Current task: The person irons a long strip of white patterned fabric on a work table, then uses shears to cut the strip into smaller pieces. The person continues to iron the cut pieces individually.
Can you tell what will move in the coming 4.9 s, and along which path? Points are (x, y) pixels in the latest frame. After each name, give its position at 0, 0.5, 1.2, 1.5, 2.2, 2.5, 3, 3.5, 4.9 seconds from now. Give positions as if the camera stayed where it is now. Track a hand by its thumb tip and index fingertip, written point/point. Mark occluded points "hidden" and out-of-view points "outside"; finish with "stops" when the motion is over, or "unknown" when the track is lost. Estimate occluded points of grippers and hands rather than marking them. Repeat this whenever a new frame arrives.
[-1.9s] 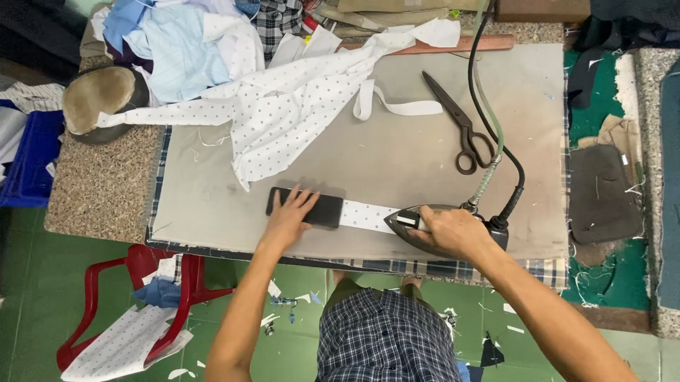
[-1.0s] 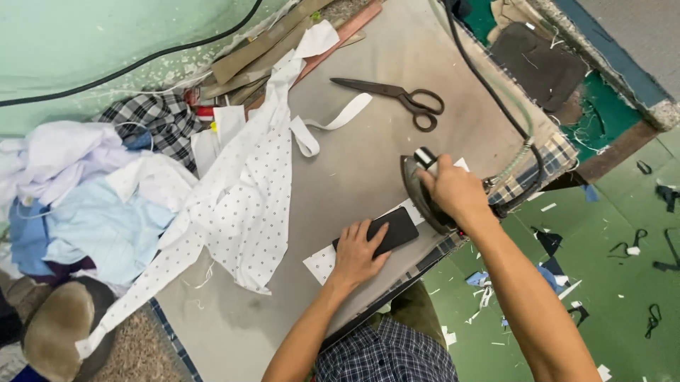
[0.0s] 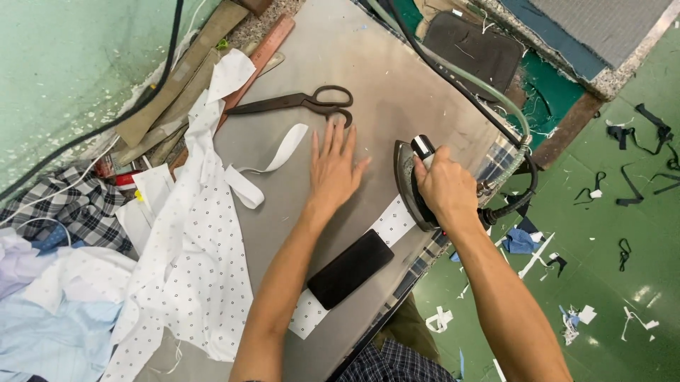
steam iron: (420, 186) (424, 195) (415, 207) (394, 232) (411, 211) (411, 221) (347, 297) (399, 240) (484, 59)
black rectangular pressing block: (350, 270) (351, 275) (318, 305) (299, 321) (334, 282) (304, 317) (283, 335) (316, 296) (422, 111)
white dotted collar strip: (388, 225) (388, 225) (388, 225) (388, 225) (388, 225) (388, 225) (388, 225) (388, 225) (351, 254)
left hand: (371, 158)/(354, 127) (377, 287)/(361, 251) (338, 311)/(319, 282) (317, 332)/(292, 301) (352, 300)/(331, 266) (324, 330)/(296, 300) (301, 353)/(273, 323) (336, 315)/(311, 283) (409, 225)/(393, 228)
right hand: (412, 162)/(435, 169) (417, 159)/(442, 165) (415, 227)/(409, 205) (390, 258)/(389, 234) (407, 236)/(404, 213) (406, 238)/(401, 215) (343, 311)/(343, 284) (382, 260)/(383, 234) (434, 154)/(426, 120)

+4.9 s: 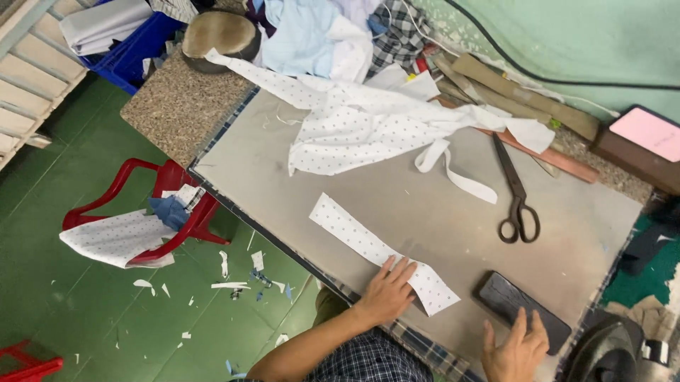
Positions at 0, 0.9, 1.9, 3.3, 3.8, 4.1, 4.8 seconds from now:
white dotted collar strip: (377, 250) (248, 153) (262, 119) hidden (328, 105) stops
long white dotted fabric piece: (361, 119) (361, 119) (405, 132) (433, 247) (368, 226) (370, 244) (359, 267)
left hand: (417, 301)/(408, 287) (218, 128)/(225, 122) (277, 155)/(279, 140) (388, 71)/(359, 61) (254, 156)/(246, 125) (268, 199)/(272, 186) (261, 229)/(246, 222)
right hand: (488, 323)/(523, 311) (296, 197)/(303, 186) (405, 158)/(420, 150) outside (493, 317)/(502, 318) (442, 303)/(461, 295) (411, 324)/(437, 312)

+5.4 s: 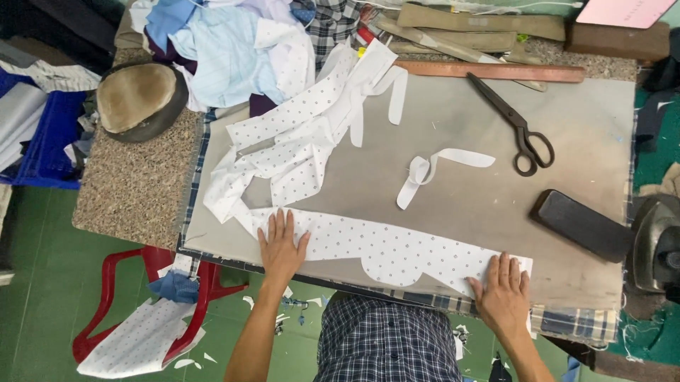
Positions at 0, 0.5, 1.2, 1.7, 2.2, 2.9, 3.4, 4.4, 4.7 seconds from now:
steam iron: (659, 246) (659, 246) (661, 247) hidden hidden (288, 216) (369, 233) (554, 266) (548, 269)
black rectangular pressing block: (582, 225) (582, 225) (566, 227) (359, 235) (288, 227) (240, 207) (237, 211) (438, 200) (441, 180)
long white dotted fabric piece: (388, 249) (388, 229) (394, 234) stops
left hand: (307, 231)/(289, 209) (304, 215)/(290, 193) (583, 252)/(605, 220) (386, 246)/(370, 222) (301, 234)/(282, 217) (240, 210)/(235, 196) (251, 211)/(232, 197) (448, 218)/(458, 194) (403, 197)/(398, 169)
right hand: (471, 274)/(497, 253) (598, 290)/(624, 279) outside unknown

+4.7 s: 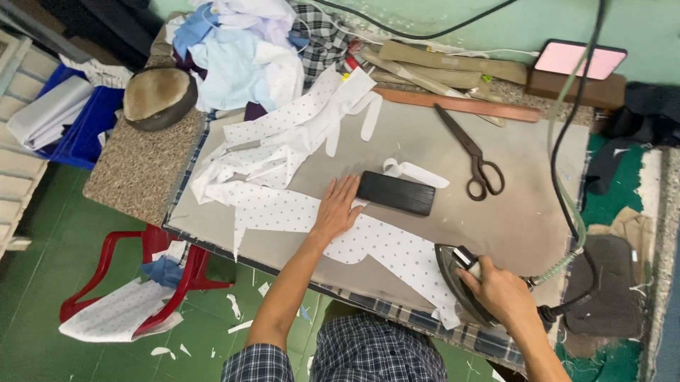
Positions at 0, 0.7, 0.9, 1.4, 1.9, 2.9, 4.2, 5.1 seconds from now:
steam iron: (476, 284) (296, 223) (285, 219) (458, 280) (616, 299) (590, 290) stops
large dark tailor's shears: (474, 154) (474, 154) (474, 154) (474, 154) (474, 154) (469, 147) (445, 160) (449, 153)
white dotted collar strip: (283, 116) (283, 116) (283, 116) (283, 116) (283, 116) (283, 116) (265, 84) (367, 244)
left hand: (363, 205)/(361, 179) (270, 215)/(259, 197) (264, 216)/(250, 198) (287, 221)/(274, 198) (429, 235)/(418, 204) (344, 294)/(338, 280) (270, 120)/(267, 123) (293, 191)/(297, 187)
right hand: (459, 274)/(479, 270) (276, 217)/(297, 212) (263, 211)/(282, 209) (440, 262)/(462, 267) (627, 274)/(648, 293) (479, 180)/(479, 157) (436, 190)/(454, 178) (433, 294)/(434, 278)

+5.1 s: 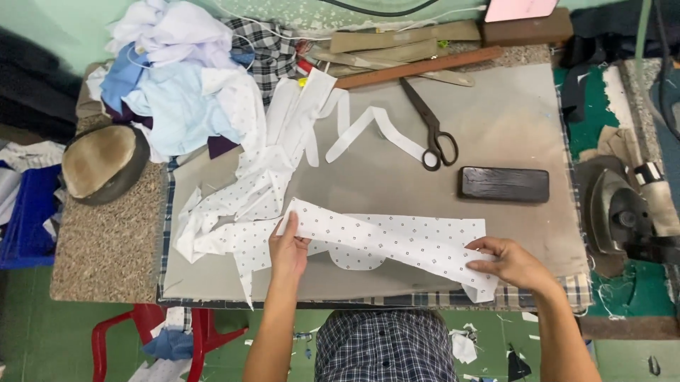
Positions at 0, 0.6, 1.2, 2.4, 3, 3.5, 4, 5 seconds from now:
white dotted collar strip: (388, 240) (391, 237) (414, 247) (385, 233) stops
left hand: (294, 213)/(294, 208) (289, 225)/(285, 217) (416, 264)/(416, 250) (319, 250)/(304, 235) (339, 257)/(312, 235) (327, 261)/(299, 240) stops
right hand: (470, 267)/(463, 250) (483, 236)/(481, 221) (426, 277)/(425, 227) (455, 239)/(467, 226) (446, 260)/(452, 237) (446, 263)/(454, 240) (450, 258)/(455, 242) (457, 256)/(460, 242)

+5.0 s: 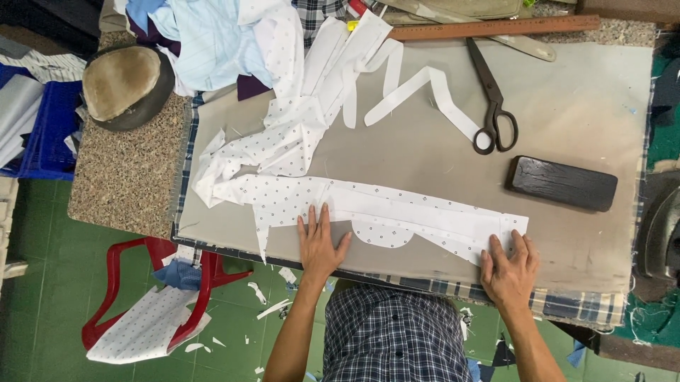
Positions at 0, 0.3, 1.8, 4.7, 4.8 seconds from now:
large dark tailor's shears: (493, 101) (493, 101) (493, 101) (512, 328) hidden
left hand: (351, 234)/(327, 205) (351, 233)/(328, 206) (351, 232)/(330, 204) (512, 293)/(509, 292) (511, 293)/(509, 291)
right hand: (485, 251)/(491, 238) (486, 251)/(492, 238) (491, 249)/(499, 237) (535, 370)/(507, 362) unknown

